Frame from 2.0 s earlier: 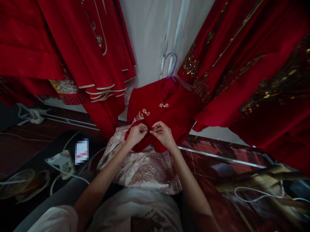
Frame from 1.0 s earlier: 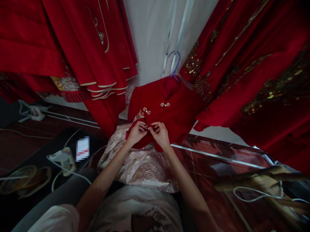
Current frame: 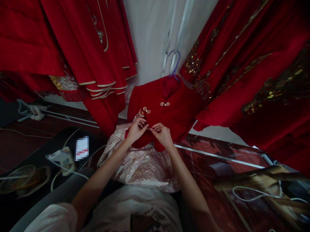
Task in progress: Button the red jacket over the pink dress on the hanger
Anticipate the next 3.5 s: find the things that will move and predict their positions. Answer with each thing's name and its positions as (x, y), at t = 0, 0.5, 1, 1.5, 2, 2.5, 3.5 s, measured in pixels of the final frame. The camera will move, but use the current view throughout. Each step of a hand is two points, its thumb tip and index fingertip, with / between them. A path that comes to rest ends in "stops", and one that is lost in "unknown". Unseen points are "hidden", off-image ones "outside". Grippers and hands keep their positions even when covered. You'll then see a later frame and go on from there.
red jacket with jeweled buttons: (163, 114) (163, 114) (164, 113) (164, 116) (161, 116) (170, 90) (137, 116)
pink brocade dress: (143, 164) (143, 164) (143, 164) (143, 164) (143, 164) (149, 146) (149, 144)
left hand: (147, 125)/(146, 122) (148, 112)/(149, 111) (156, 110)/(158, 106) (168, 106)/(169, 106) (157, 102)/(155, 104) (154, 89)/(151, 88) (134, 92)/(132, 98)
right hand: (152, 129)/(153, 128) (154, 129)/(155, 128) (154, 131)/(155, 130) (157, 134)/(157, 131) (162, 93)/(174, 94) (189, 90)/(195, 94) (208, 103)/(206, 102)

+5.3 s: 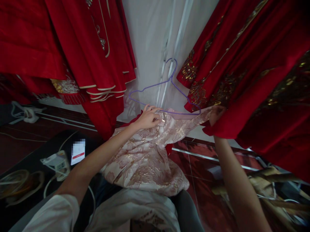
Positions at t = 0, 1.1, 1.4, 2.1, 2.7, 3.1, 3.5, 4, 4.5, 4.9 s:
red jacket with jeweled buttons: (169, 149) (169, 149) (169, 149) (169, 149) (145, 125) (133, 114) (126, 104) (147, 109) (140, 108) (141, 107)
pink brocade dress: (148, 151) (148, 149) (148, 150) (147, 150) (150, 144) (147, 145) (149, 146) (150, 148) (143, 159) (143, 159)
left hand: (160, 121)/(159, 122) (132, 104)/(133, 105) (132, 105)/(133, 106) (147, 96)/(147, 96) (146, 108)/(146, 106) (135, 103)/(134, 106) (132, 81)/(133, 84) (157, 80)/(156, 82) (155, 84)/(154, 88) (155, 85)/(155, 88)

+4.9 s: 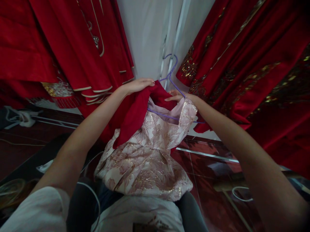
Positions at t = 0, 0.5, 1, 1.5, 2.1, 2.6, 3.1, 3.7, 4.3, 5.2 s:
red jacket with jeweled buttons: (140, 108) (163, 101) (167, 101) (164, 115) (163, 120) (161, 122) (161, 122) (163, 122) (162, 114) (164, 114)
left hand: (154, 85)/(154, 89) (154, 90)/(153, 93) (155, 92)/(154, 95) (153, 98)/(154, 100) (157, 113)/(156, 109) (155, 112)/(154, 110) (157, 114)/(158, 112) (160, 115)/(161, 114) (157, 125)/(158, 124) (151, 126)/(151, 127)
right hand: (166, 97)/(170, 95) (210, 98)/(208, 92) (222, 106)/(217, 103) (166, 114)/(164, 110) (161, 115)/(165, 107) (161, 114)/(163, 110) (162, 112)/(161, 110) (161, 113)/(161, 106) (167, 125)/(168, 110) (151, 119)/(154, 115)

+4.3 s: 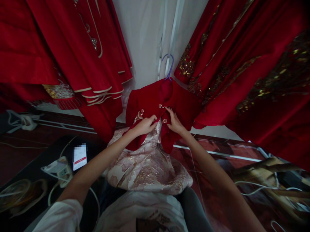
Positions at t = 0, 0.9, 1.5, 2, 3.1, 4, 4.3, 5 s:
left hand: (156, 123)/(157, 122) (151, 124)/(151, 125) (145, 116)/(144, 113) (145, 116)/(145, 114) (146, 132)/(147, 129) stops
right hand: (166, 123)/(166, 108) (150, 117)/(153, 113) (149, 115)/(147, 113) (148, 113)/(146, 112) (152, 131)/(154, 127) (149, 131)/(147, 128) (149, 130)/(147, 128) (156, 124)/(155, 122)

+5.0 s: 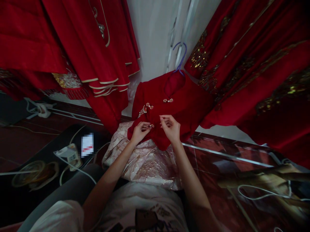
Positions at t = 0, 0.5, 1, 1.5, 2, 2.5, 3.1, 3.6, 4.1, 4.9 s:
red jacket with jeweled buttons: (167, 110) (167, 111) (167, 111) (166, 111) (166, 110) (166, 112) (165, 112) (168, 93) (170, 90) (128, 115)
pink brocade dress: (146, 162) (146, 162) (146, 162) (146, 162) (146, 162) (146, 162) (146, 162) (146, 162) (153, 145) (151, 143)
left hand: (151, 129)/(150, 125) (151, 128)/(149, 127) (146, 110)/(148, 107) (150, 108)/(151, 107) (156, 104)/(157, 104) (172, 102)/(170, 100) (171, 98)/(171, 96) (162, 92)/(158, 88) unknown
right hand: (162, 119)/(160, 117) (154, 127)/(154, 124) (154, 128)/(154, 125) (156, 127)/(155, 124) (157, 127)/(156, 124) (161, 132)/(159, 128) (167, 103)/(171, 98) (185, 90)/(199, 90) (190, 92)/(202, 92) (211, 105)/(210, 106)

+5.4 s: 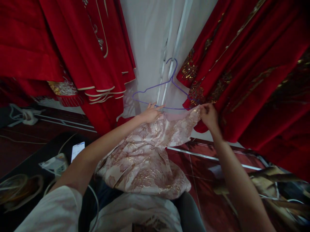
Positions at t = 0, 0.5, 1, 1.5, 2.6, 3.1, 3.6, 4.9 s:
pink brocade dress: (147, 152) (147, 152) (147, 151) (143, 147) (147, 156) (145, 151) (145, 151) (147, 148)
purple hanger: (170, 82) (171, 82) (170, 80) (166, 74) (170, 80) (174, 81) (174, 80) (177, 80)
left hand: (161, 114)/(160, 116) (162, 117)/(161, 119) (158, 115)/(159, 116) (154, 113)/(157, 115) (161, 116)/(164, 119) (131, 105)/(133, 109) (134, 98)/(137, 101) (136, 105)/(136, 108)
right hand: (202, 107)/(201, 107) (216, 107)/(215, 107) (215, 104)/(215, 104) (221, 109)/(221, 108) (194, 96)/(194, 97) (199, 94)/(199, 95) (198, 94)/(199, 95) (199, 89)/(202, 95)

